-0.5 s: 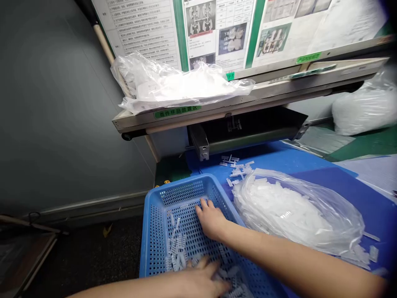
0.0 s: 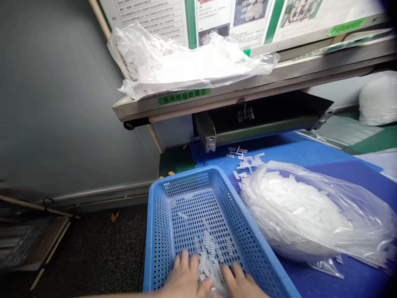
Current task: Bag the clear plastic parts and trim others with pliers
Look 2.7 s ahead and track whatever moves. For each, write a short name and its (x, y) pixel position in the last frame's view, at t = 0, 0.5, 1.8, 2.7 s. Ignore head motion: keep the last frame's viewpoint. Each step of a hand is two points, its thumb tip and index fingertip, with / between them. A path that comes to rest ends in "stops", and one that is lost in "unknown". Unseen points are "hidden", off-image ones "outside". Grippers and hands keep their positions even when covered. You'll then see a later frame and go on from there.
open clear bag of plastic parts: (310, 214) (310, 214) (335, 235) (363, 239)
handful of clear plastic parts: (210, 263) (205, 239) hidden hidden
right hand: outside/(221, 276) (209, 232)/(199, 237) (317, 186)/(310, 184) outside

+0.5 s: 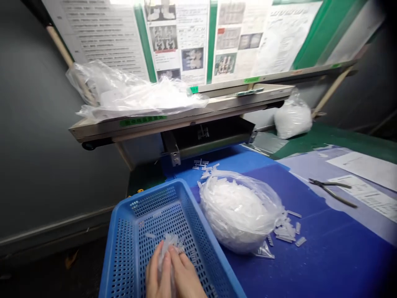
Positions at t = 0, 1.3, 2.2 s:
open clear bag of plastic parts: (239, 211) (252, 220) (260, 219)
right hand: (172, 243)/(165, 252) (243, 186)/(240, 185) (279, 187)/(293, 196)

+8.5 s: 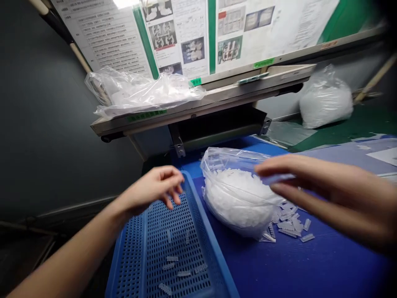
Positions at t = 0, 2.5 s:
open clear bag of plastic parts: (241, 195) (261, 208)
left hand: (187, 188)/(190, 193) (263, 180)/(256, 183)
right hand: (259, 201)/(243, 198) (233, 204)/(245, 173)

